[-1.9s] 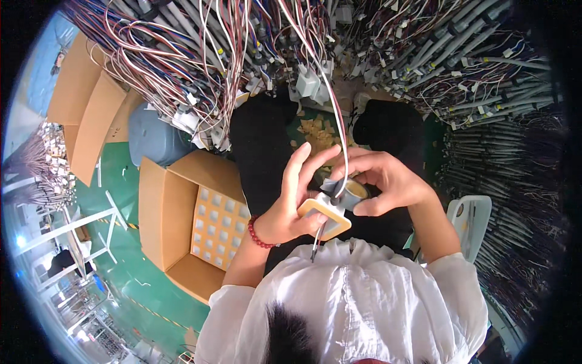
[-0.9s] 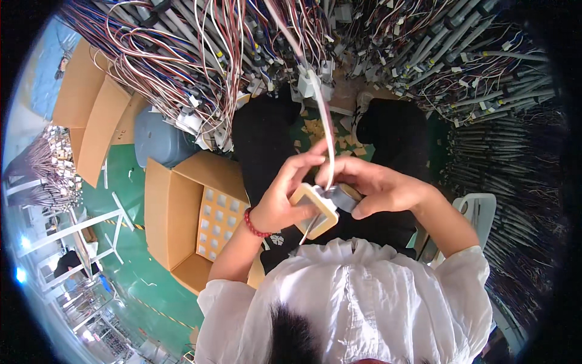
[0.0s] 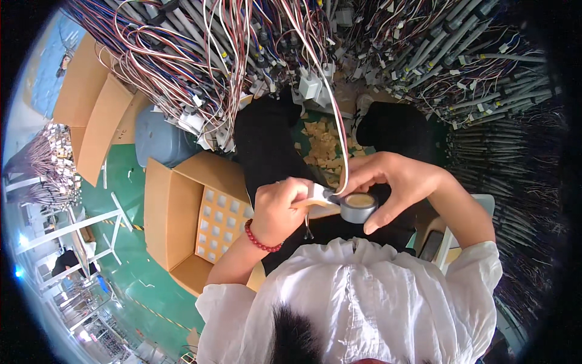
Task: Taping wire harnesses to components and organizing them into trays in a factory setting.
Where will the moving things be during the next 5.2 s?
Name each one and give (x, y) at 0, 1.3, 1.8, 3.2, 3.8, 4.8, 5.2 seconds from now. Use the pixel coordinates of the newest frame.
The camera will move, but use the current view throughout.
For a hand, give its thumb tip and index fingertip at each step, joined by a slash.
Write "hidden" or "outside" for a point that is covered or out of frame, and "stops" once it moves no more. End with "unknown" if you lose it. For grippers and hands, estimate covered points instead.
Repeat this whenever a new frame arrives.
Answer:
gray tape roll: (358, 207) (326, 190) (337, 204) (340, 198) (336, 178) hidden hidden
white square cap with attached wires: (316, 198) (313, 212) (313, 202) (302, 213) (310, 216) (192, 122) (192, 122)
red and white wire lead: hidden hidden hidden hidden hidden (240, 79) (242, 62)
left hand: (311, 194)/(303, 188) (307, 205)/(292, 204) (297, 200)/(292, 204) (301, 204)/(289, 204) (313, 213)/(317, 199) (258, 102)/(249, 101) (238, 82)/(232, 79)
right hand: (369, 232)/(343, 201) (338, 214)/(309, 176) (346, 199)/(332, 205) (343, 192)/(331, 201) (338, 203)/(325, 181) (410, 157)/(409, 150) (402, 163)/(402, 153)

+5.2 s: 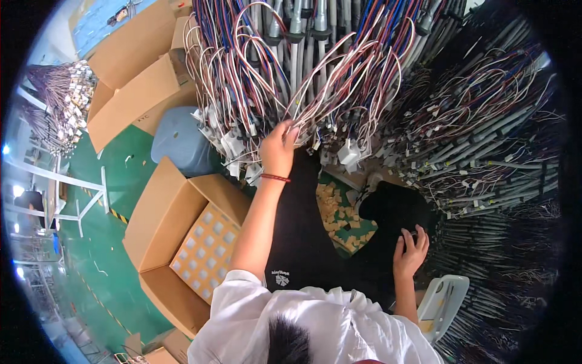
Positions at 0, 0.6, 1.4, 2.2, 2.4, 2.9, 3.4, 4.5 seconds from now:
red and white wire lead: (307, 114) (309, 126) (320, 212) (370, 188) (346, 189) hidden hidden hidden
molded sheet of white square caps: (206, 252) (206, 252) (206, 252) (206, 252) (206, 252) (213, 253) (151, 249) (156, 277)
left hand: (297, 130)/(292, 124) (299, 141)/(290, 131) (308, 248)/(314, 259) (267, 257)/(253, 249) (267, 257)/(254, 246) (249, 259)/(247, 254) (161, 266)/(159, 253) (156, 282)/(158, 269)
right hand: (404, 239)/(406, 231) (311, 134)/(306, 133) (333, 192)/(323, 189) (355, 205)/(352, 201) (352, 210)/(353, 201) (339, 224)/(335, 219) (262, 228)/(254, 223) (190, 263)/(174, 255)

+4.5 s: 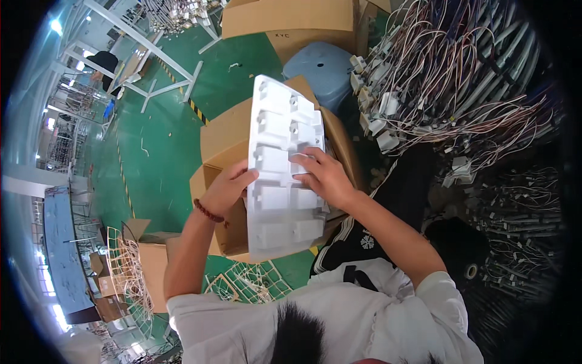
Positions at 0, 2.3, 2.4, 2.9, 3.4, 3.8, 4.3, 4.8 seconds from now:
molded sheet of white square caps: (284, 168) (255, 200) (258, 202) (271, 203) (269, 223) (263, 208) (252, 202) (257, 195)
pair of white square caps: hidden hidden hidden (264, 133) (244, 186) (346, 104) (349, 121) hidden
left hand: (253, 177)/(263, 165) (248, 201)/(256, 188) (252, 198)/(261, 184) (253, 223)/(267, 209) (270, 254)/(285, 250) (209, 206)/(222, 214) (197, 197)/(212, 199) (186, 202)/(204, 206)
right hand: (300, 179)/(293, 161) (282, 192)/(278, 149) (270, 210)/(263, 175) (271, 154)/(279, 120) (260, 198)/(250, 159) (358, 80)/(337, 86) (345, 111)/(353, 115) (277, 189)/(279, 149)

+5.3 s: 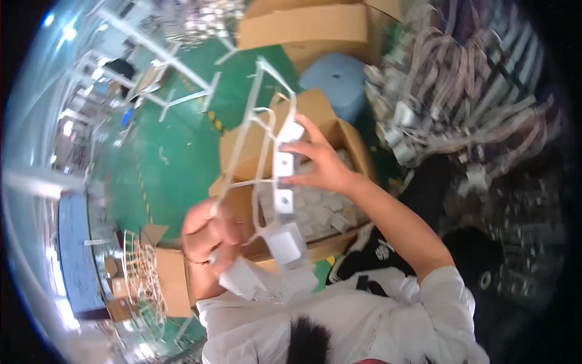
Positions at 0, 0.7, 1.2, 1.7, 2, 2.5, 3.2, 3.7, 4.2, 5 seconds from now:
molded sheet of white square caps: (271, 196) (278, 202) (257, 154) (276, 179) (291, 178) (285, 193) (285, 189) (314, 164) (293, 166) (313, 160)
strip of white square caps: (287, 159) (396, 133) (348, 168) hidden hidden hidden hidden hidden hidden hidden
white square cap: hidden hidden (217, 207) (267, 196) (313, 173) hidden hidden hidden hidden hidden
white square cap: hidden hidden hidden hidden hidden (289, 202) (350, 170) hidden hidden hidden
white square cap: hidden hidden hidden hidden hidden hidden hidden (298, 216) (314, 208) hidden
left hand: (219, 225)/(231, 237) (197, 186)/(206, 190) (201, 175)/(203, 172) (229, 171)/(242, 163) (263, 160)/(270, 152) (255, 174)/(266, 168) (238, 181)/(241, 169) (264, 147)/(270, 135) (244, 167)/(250, 144) (319, 218)/(318, 205)
right hand: (290, 182)/(285, 150) (399, 133)/(385, 112) (349, 186)/(350, 163) (280, 222)/(265, 163) (305, 193)/(306, 161) (297, 217)/(289, 183) (356, 176)/(352, 157) (305, 238)/(301, 203) (333, 205)/(324, 170) (309, 203)/(317, 172)

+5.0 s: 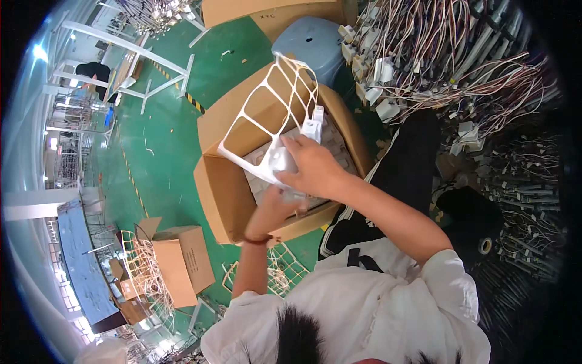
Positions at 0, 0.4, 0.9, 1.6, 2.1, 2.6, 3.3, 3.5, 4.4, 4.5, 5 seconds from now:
molded sheet of white square caps: (282, 127) (284, 160) (257, 138) (260, 147) (245, 127) (266, 150) (272, 147) (270, 145) (258, 155) (256, 167) (253, 143)
white square cap: (283, 161) (291, 130) hidden hidden hidden hidden hidden hidden hidden hidden hidden
white square cap: hidden hidden (284, 130) (315, 119) hidden hidden hidden hidden hidden hidden hidden
white square cap: hidden hidden hidden hidden (268, 124) (332, 90) hidden hidden hidden hidden hidden
white square cap: hidden hidden hidden hidden (238, 182) (225, 179) (310, 93) (321, 136) hidden hidden hidden
left hand: (297, 188)/(294, 174) (245, 165)/(253, 160) (220, 164)/(237, 155) (207, 161)/(216, 159) (218, 154)/(228, 153) (203, 166)/(215, 157) (210, 152)/(237, 137) (214, 147)/(238, 131) (257, 162)/(270, 161) (247, 163)/(261, 163) (235, 168)/(261, 164)
right hand: (282, 174)/(287, 139) (285, 127)/(286, 131) (281, 157)/(283, 121) (324, 114)/(309, 115) (281, 147)/(288, 120) (340, 82)/(330, 92) (315, 92)/(305, 85) (323, 151)/(320, 122) (288, 193)/(286, 167) (291, 188)/(289, 164) (280, 175)/(281, 144)

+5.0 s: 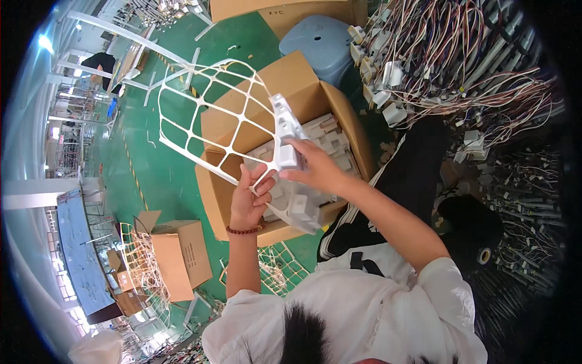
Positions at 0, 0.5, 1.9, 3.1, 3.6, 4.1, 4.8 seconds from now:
molded sheet of white square caps: (259, 141) (273, 146) (240, 149) (244, 147) (262, 154) (235, 166) (241, 175)
white square cap: hidden hidden hidden (288, 123) (355, 107) (333, 144) hidden
left hand: (239, 166)/(266, 163) (259, 159)/(278, 170) (230, 173)/(227, 203) (220, 179)/(218, 211) (199, 173)/(202, 199) (208, 138)/(211, 159) (210, 147)/(213, 156)
right hand: (285, 175)/(287, 143) (298, 172)/(299, 151) (294, 158)/(302, 137) (297, 141)/(299, 121) (375, 100)/(360, 102) (339, 138)/(338, 125) (352, 145)/(351, 127)

